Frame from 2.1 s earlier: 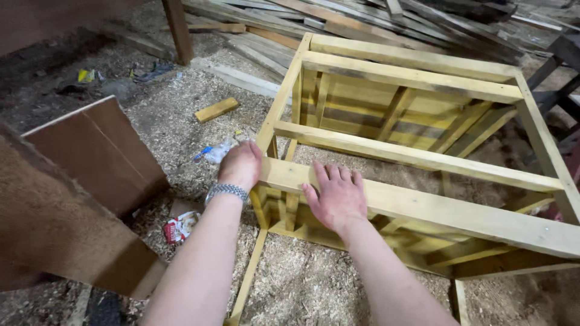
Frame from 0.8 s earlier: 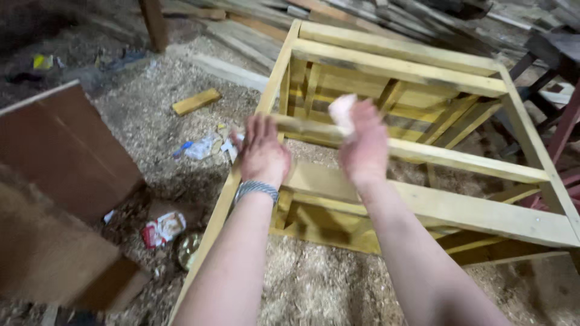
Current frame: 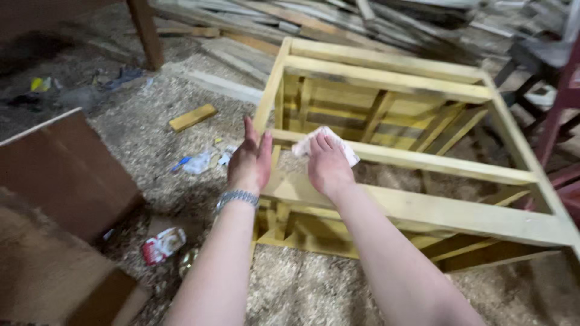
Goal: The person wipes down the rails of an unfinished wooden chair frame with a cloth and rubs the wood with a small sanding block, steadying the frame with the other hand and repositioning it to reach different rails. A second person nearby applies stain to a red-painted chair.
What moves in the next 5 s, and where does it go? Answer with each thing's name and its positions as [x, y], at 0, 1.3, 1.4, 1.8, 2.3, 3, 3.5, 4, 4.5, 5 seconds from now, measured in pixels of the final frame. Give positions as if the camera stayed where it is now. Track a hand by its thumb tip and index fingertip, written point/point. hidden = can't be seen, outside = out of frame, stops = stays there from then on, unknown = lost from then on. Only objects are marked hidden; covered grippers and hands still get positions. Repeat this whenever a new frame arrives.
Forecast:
worn sandpaper sheet, reddish with white back: [324, 143] [350, 148] [331, 146] [418, 162] [429, 159] [378, 157] [474, 177] [480, 172] [464, 169] [444, 159]
left hand: [264, 135]/[241, 119] [284, 152]/[267, 133] [281, 151]/[265, 133] [332, 176]/[310, 145] [339, 180]/[323, 143] [341, 179]/[321, 142] [338, 179]/[313, 145] stops
right hand: [314, 157]/[308, 139] [334, 161]/[348, 135] [323, 170]/[324, 146] [402, 177]/[406, 158] [411, 176]/[418, 154] [367, 161]/[374, 141] [459, 175]/[464, 162] [480, 183]/[470, 179] [472, 179]/[469, 168] [454, 173]/[452, 160]

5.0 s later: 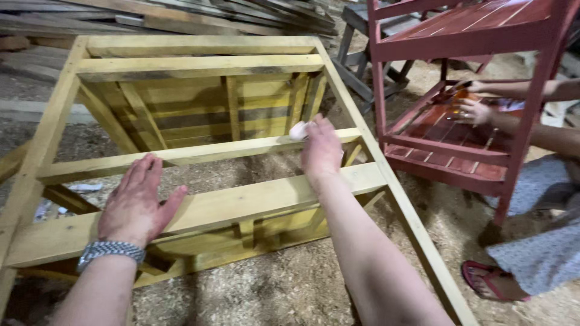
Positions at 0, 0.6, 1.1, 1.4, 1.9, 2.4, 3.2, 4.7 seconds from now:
worn sandpaper sheet, reddish with white back: [302, 131] [336, 130] [339, 130] [249, 147] [199, 161] [229, 150] [190, 153] [137, 158]
left hand: [188, 186]/[154, 155] [189, 187]/[157, 157] [190, 186]/[156, 155] [191, 185]/[160, 154] [143, 192]/[109, 164] [122, 197]/[83, 165] [125, 198]/[64, 159] [101, 196]/[45, 155]
right hand: [313, 142]/[310, 130] [338, 132]/[334, 129] [347, 141]/[344, 135] [258, 147]/[259, 142] [204, 154]/[198, 159] [230, 169]/[219, 147] [185, 164]/[174, 152] [137, 180]/[116, 160]

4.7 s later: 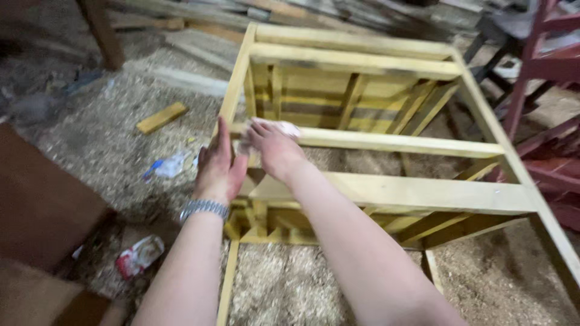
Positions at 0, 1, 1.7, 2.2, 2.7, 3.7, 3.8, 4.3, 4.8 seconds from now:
worn sandpaper sheet, reddish with white back: [270, 132] [389, 142] [413, 152] [396, 189] [408, 190] [400, 188] [454, 195] [384, 184] [377, 186]
left hand: [244, 157]/[216, 115] [246, 165]/[228, 128] [288, 171]/[273, 139] [310, 182]/[294, 156] [309, 185]/[288, 166] [313, 198]/[291, 161] [313, 201]/[292, 163] [315, 199]/[295, 160] [198, 227]/[168, 206]
right hand: [266, 150]/[253, 131] [368, 155]/[371, 135] [425, 167]/[414, 161] [362, 191]/[369, 163] [386, 190]/[391, 190] [390, 196]/[394, 170] [439, 200]/[440, 168] [361, 199]/[371, 166] [361, 193]/[365, 167]

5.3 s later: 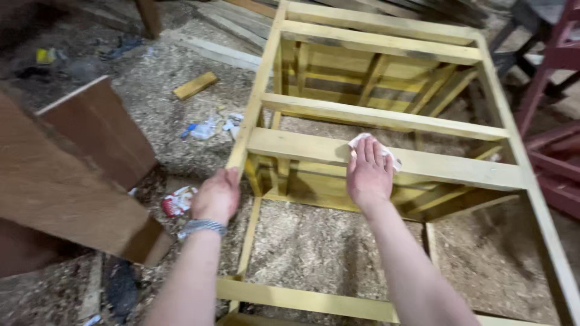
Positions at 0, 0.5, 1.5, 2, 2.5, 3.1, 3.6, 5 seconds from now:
worn sandpaper sheet, reddish with white back: [372, 151] [311, 143] [286, 160] [266, 137] [250, 119] [249, 117] [249, 122] [252, 105]
left hand: [231, 168]/[226, 183] [234, 170]/[232, 179] [239, 167]/[242, 158] [231, 153]/[219, 142] [258, 127]/[235, 115] [254, 120]/[237, 106] [253, 127]/[236, 112] [252, 103]/[250, 108]
right hand: [348, 156]/[357, 134] [292, 158]/[291, 135] [310, 147]/[287, 146] [282, 170]/[291, 138] [295, 169]/[281, 126] [297, 164]/[281, 122] [293, 165]/[281, 125] [290, 168]/[281, 123]

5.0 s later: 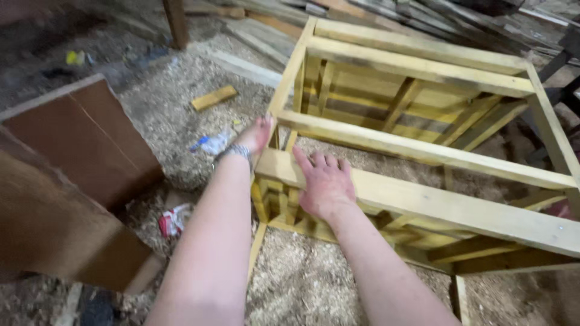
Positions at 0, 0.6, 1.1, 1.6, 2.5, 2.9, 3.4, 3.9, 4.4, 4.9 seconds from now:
worn sandpaper sheet, reddish with white back: [268, 122] [261, 144] [258, 154] [250, 180] [237, 194] [234, 205] [230, 220] [243, 197] [234, 215] [224, 233]
left hand: [269, 120]/[266, 124] [262, 144]/[254, 132] [257, 154]/[258, 159] [254, 169]/[248, 176] [242, 189]/[236, 195] [249, 173]/[239, 180] [236, 220]/[221, 224] [249, 205]/[231, 195] [234, 223]/[204, 195] [220, 244]/[188, 215]
right hand: [303, 196]/[298, 144] [302, 194]/[298, 144] [308, 191]/[299, 145] [305, 190]/[299, 143] [264, 235]/[277, 183] [249, 265]/[264, 223] outside/[275, 312] outside [253, 324]/[277, 325] [252, 325]/outside

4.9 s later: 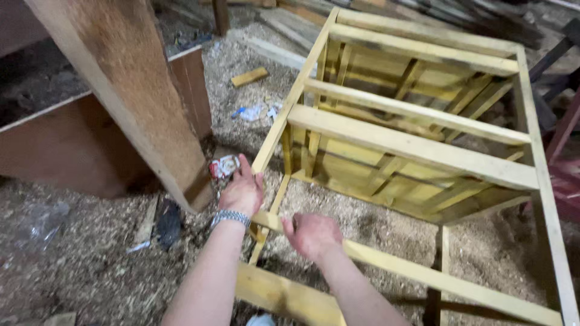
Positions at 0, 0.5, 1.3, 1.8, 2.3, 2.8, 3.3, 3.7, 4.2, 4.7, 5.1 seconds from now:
worn sandpaper sheet, reddish with white back: [260, 172] [252, 185] [250, 188] [245, 199] [243, 213] [224, 244] [207, 202] [331, 148] [352, 144] [364, 152] [355, 151]
unfinished yellow wooden frame: [403, 145] [403, 145] [403, 145] [403, 145] [403, 145] [403, 145] [403, 145] [403, 145] [389, 145] [404, 157] [401, 155]
left hand: [259, 175]/[237, 154] [249, 181]/[244, 179] [250, 188]/[246, 186] [248, 196]/[248, 191] [242, 208]/[240, 218] [221, 245]/[222, 247] [206, 195]/[204, 199] [324, 148]/[320, 155] [351, 130]/[343, 132] [355, 150]/[356, 145] [343, 160]/[349, 141]
right hand: [282, 219]/[297, 231] [287, 213]/[301, 225] [288, 211]/[304, 228] [288, 210]/[305, 222] [291, 208]/[308, 220] [289, 212]/[304, 221] [327, 194]/[329, 183] [403, 171]/[419, 139] [414, 167]/[417, 146] [424, 181]/[425, 161] [422, 180]/[421, 152]

